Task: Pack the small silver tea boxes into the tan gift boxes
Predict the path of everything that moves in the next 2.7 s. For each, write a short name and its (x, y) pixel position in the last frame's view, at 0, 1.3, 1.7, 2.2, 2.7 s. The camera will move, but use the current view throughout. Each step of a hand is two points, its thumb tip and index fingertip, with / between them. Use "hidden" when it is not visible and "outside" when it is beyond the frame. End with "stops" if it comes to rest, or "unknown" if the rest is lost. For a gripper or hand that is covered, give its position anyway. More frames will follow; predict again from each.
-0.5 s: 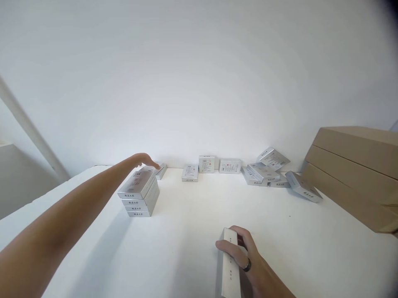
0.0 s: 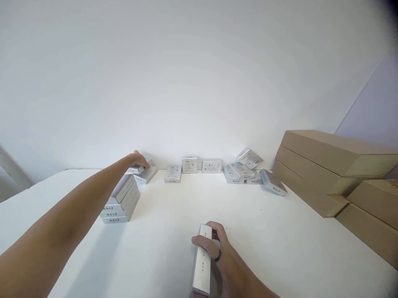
small silver tea box: (202, 261) hidden (184, 294) (182, 290) (180, 297)
small silver tea box: (139, 166) (189, 280) (177, 285) (160, 243) (160, 263)
small silver tea box: (146, 174) (205, 275) (185, 292) (191, 263) (192, 271)
left hand: (148, 161)/(145, 159) (175, 286)/(198, 241) (159, 257)/(204, 287) (179, 260)/(168, 204) (175, 287)/(163, 236)
right hand: outside/(190, 242) outside/(187, 248) outside/(191, 226) outside/(201, 221) outside/(204, 224)

